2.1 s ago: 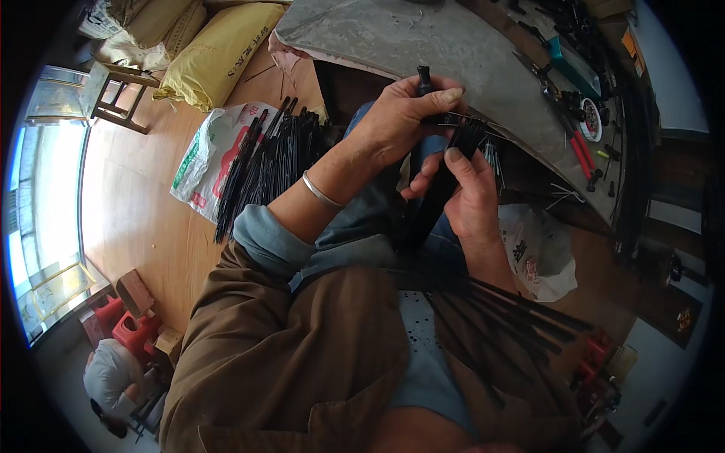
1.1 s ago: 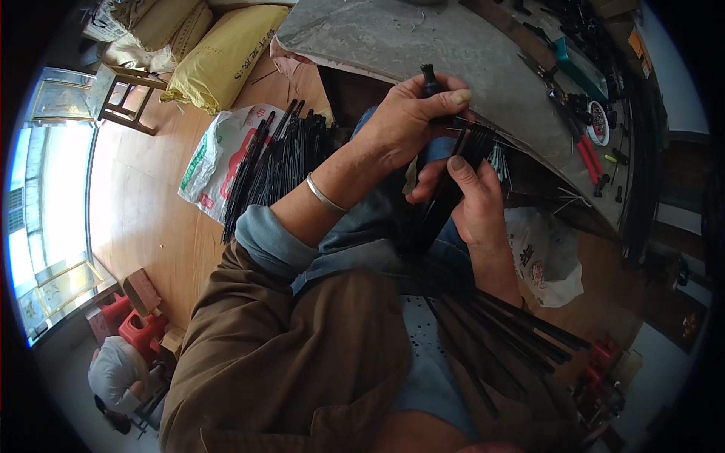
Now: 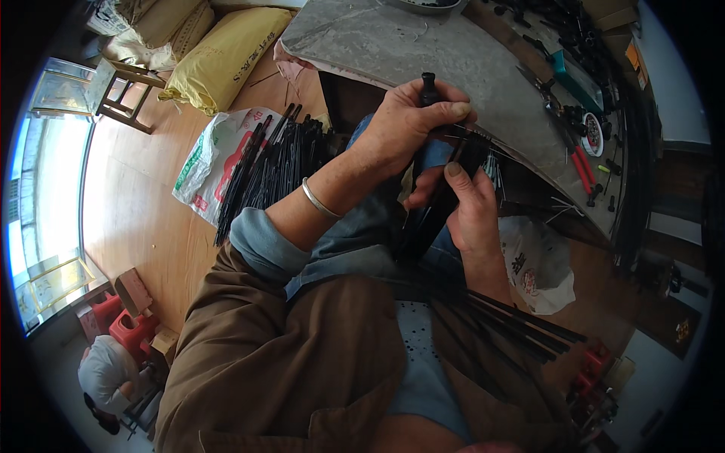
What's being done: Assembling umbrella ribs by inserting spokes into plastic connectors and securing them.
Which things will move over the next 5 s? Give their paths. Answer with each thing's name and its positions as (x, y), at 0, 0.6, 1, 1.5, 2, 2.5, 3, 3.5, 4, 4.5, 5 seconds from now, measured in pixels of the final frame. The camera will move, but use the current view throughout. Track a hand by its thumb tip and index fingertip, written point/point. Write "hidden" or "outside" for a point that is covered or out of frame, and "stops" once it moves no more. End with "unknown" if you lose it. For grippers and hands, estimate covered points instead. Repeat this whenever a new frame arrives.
bundle of black umbrella ribs: (442, 202) (445, 206) (439, 203) (440, 208) (443, 212) (438, 216) (448, 217) (445, 215) stops
black plastic connector: (428, 91) (425, 93) (415, 109) (422, 119) (422, 123) (424, 125) (434, 132) (485, 104) (489, 108) (481, 103) (480, 102)
thin metal wire: (471, 137) (488, 140) (482, 140) (474, 136) (474, 139) (475, 143) (480, 146) (485, 149) (482, 146) (478, 146) (475, 142)
left hand: (462, 106)/(465, 101) (455, 107)/(458, 103) (454, 140)/(451, 127) (452, 137)/(456, 129) (451, 142)/(456, 132) (444, 139)/(453, 132) (460, 150)/(462, 146) (494, 107)/(500, 111) (498, 110)/(507, 110) (492, 108)/(500, 82) (494, 109)/(501, 79)
right hand: (456, 162)/(435, 161) (451, 163)/(448, 156) (440, 167)/(442, 161) (441, 165)/(426, 165) (443, 167)/(426, 175) (438, 175)/(424, 179) (452, 168)/(455, 145) (454, 164)/(458, 147) (458, 161)/(459, 153) (458, 162)/(456, 156) (459, 160)/(453, 147)

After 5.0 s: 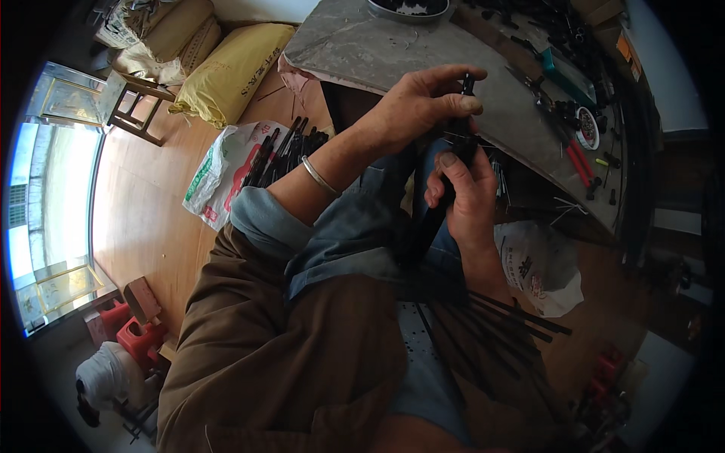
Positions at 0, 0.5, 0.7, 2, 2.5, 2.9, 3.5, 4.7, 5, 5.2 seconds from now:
bundle of black umbrella ribs: (436, 210) (436, 211) (436, 211) (439, 209) (436, 210) (440, 214) (450, 205) (445, 176) stops
black plastic connector: (466, 100) (464, 103) (461, 103) (458, 109) (456, 109) (464, 115) (478, 110) (485, 96) stops
left hand: (477, 104)/(484, 77) (474, 111)/(480, 82) (472, 111)/(476, 83) (457, 151)/(453, 133) (451, 150)/(454, 130) (451, 155)/(461, 137) (448, 141)/(450, 120) (477, 134)/(476, 112) (475, 136)/(473, 112) (469, 135)/(470, 114)
right hand: (449, 155)/(444, 145) (447, 154)/(445, 146) (446, 153)/(445, 139) (441, 165)/(442, 155) (439, 168)/(431, 165) (451, 170)/(432, 166) (468, 158)/(454, 148) (463, 148)/(463, 156) (459, 145)/(457, 156) (460, 147)/(456, 158)

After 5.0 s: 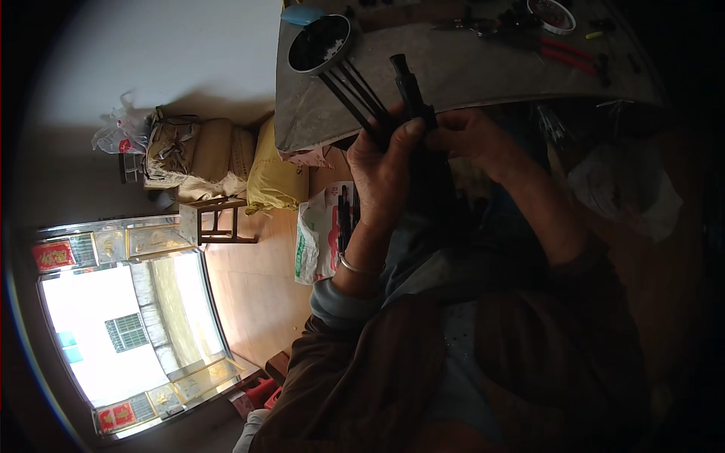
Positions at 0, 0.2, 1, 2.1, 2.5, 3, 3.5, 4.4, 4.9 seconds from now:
bundle of black umbrella ribs: (428, 172) (425, 174) (429, 176) (436, 180) (447, 179) (433, 168) (433, 170) (415, 159) (414, 161)
black plastic connector: (407, 85) (402, 87) (408, 88) (420, 89) (433, 90) (408, 81) (408, 81) (389, 89) (388, 86)
red-handled pincers: (543, 46) (543, 46) (543, 46) (543, 46) (543, 46) (543, 46) (543, 46) (532, 44) (486, 189)
left hand: (415, 124)/(405, 103) (407, 128)/(403, 107) (422, 125)/(421, 109) (420, 120)/(447, 117) (426, 116)/(462, 119) (410, 103)/(437, 109) (411, 106)/(438, 107) (391, 112)/(423, 125) (384, 111)/(418, 122)
right hand: (422, 135)/(434, 143) (421, 138)/(432, 146) (422, 148)/(440, 152) (434, 147)/(416, 119) (449, 151)/(430, 120) (438, 115)/(443, 100) (457, 119)/(456, 123) (541, 57)/(551, 51) (515, 209)/(516, 202)

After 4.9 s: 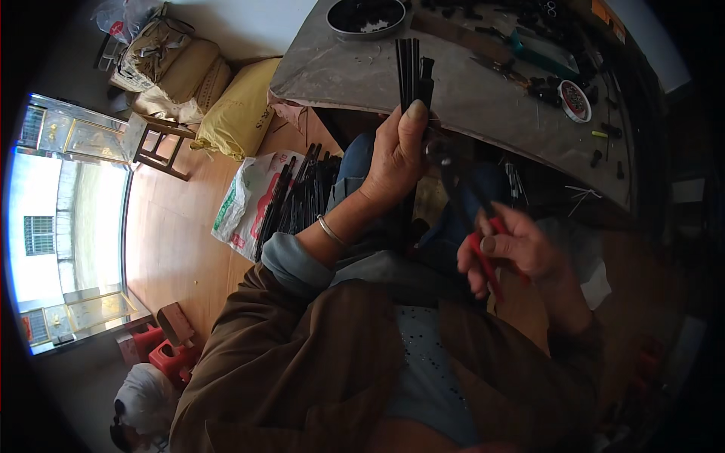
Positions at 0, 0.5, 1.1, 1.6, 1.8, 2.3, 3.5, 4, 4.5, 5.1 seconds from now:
bundle of black umbrella ribs: (412, 159) (406, 159) (419, 159) (418, 161) (421, 160) (414, 155) (421, 168) stops
black plastic connector: (426, 84) (419, 85) (436, 86) (433, 88) (440, 88) (428, 84) (444, 102) (447, 105) (448, 102) (453, 106)
red-handled pincers: (471, 210) (459, 201) (435, 200) (497, 114) (484, 114) (477, 181) (475, 214) (481, 206) (482, 196) (482, 223)
left hand: (415, 102)/(429, 127) (414, 108)/(424, 128) (435, 109)/(431, 120) (427, 110)/(434, 129) (430, 111)/(437, 124) (421, 107)/(429, 125) (432, 119)/(442, 145) (434, 124)/(445, 150) (429, 118)/(448, 148) (433, 118)/(454, 157)
right hand: (487, 236)/(488, 231) (466, 231)/(464, 227) (420, 223)/(424, 219) (450, 157)/(479, 141) (445, 143)/(466, 146) (492, 194)/(504, 180) (483, 252)/(477, 241) (491, 257)/(485, 237) (493, 246)/(489, 223) (482, 232)/(476, 262)

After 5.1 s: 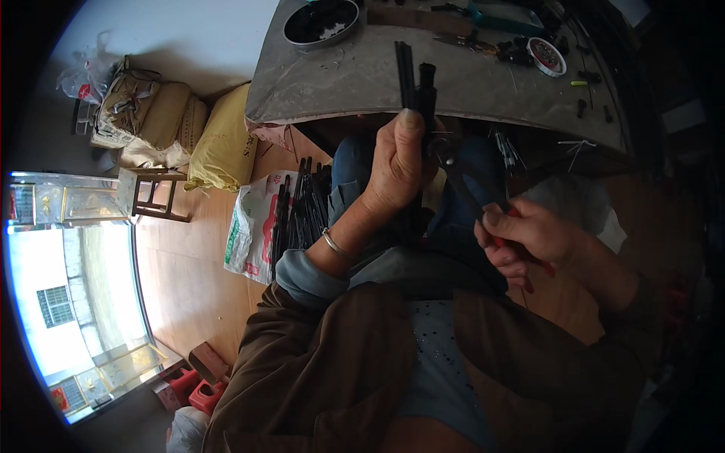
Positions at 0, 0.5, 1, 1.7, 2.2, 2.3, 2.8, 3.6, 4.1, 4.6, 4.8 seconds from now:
bundle of black umbrella ribs: (413, 159) (415, 158) (416, 154) (414, 152) (414, 153) (413, 153) (414, 154) (402, 157) (395, 161) (405, 162) (417, 162)
black plastic connector: (426, 91) (428, 91) (424, 84) (416, 82) (417, 81) (416, 80) (418, 83) (406, 87) (398, 92) (412, 97) (430, 98)
red-handled pincers: (481, 200) (498, 191) (485, 164) (484, 158) (494, 158) (497, 153) (481, 180) (486, 158) (482, 164) (490, 164) (491, 188)
left hand: (408, 107)/(439, 141) (412, 106)/(441, 142) (415, 104)/(438, 127) (428, 105)/(431, 122) (420, 97)/(430, 124) (426, 98)/(430, 120) (438, 104)/(441, 111) (404, 101)/(430, 122) (410, 117)/(425, 128) (456, 160)/(441, 132) (465, 169)/(449, 139)
right hand: (484, 209)/(485, 240) (499, 210)/(511, 232) (507, 196)/(517, 179) (500, 190)/(514, 172) (522, 169)/(533, 150) (526, 161)/(532, 147) (486, 205)/(495, 188) (509, 202)/(503, 172) (505, 206)/(504, 186) (519, 206)/(504, 181) (518, 223)/(516, 225)

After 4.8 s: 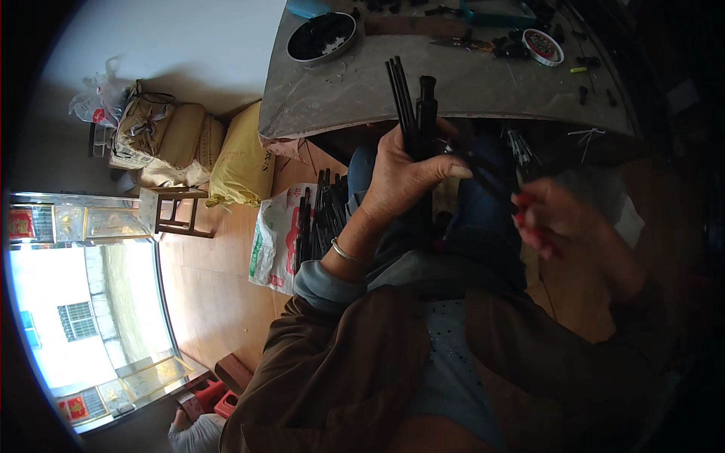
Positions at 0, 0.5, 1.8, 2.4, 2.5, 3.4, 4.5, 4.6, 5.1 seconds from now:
bundle of black umbrella ribs: (420, 164) (419, 167) (416, 159) (403, 159) (407, 154) (409, 134) (373, 149) stops
black plastic connector: (427, 102) (428, 105) (429, 97) (413, 100) (414, 97) (403, 80) (361, 90) stops
red-handled pincers: (496, 183) (496, 194) (482, 198) (460, 200) (463, 197) (522, 32) (421, 80) (423, 80) (423, 86)
left hand: (466, 167)/(450, 139) (446, 139)/(454, 139) (400, 99)/(455, 144) (386, 101)/(442, 146) (390, 99)/(444, 145) (395, 80)/(428, 101) (344, 107)/(385, 102) stops
right hand: (524, 216)/(523, 219) (527, 206)/(516, 228) (497, 221)/(469, 222) (472, 218)/(469, 258) (476, 217)/(475, 253) (537, 43)/(544, 41) (387, 102)/(388, 118) stops

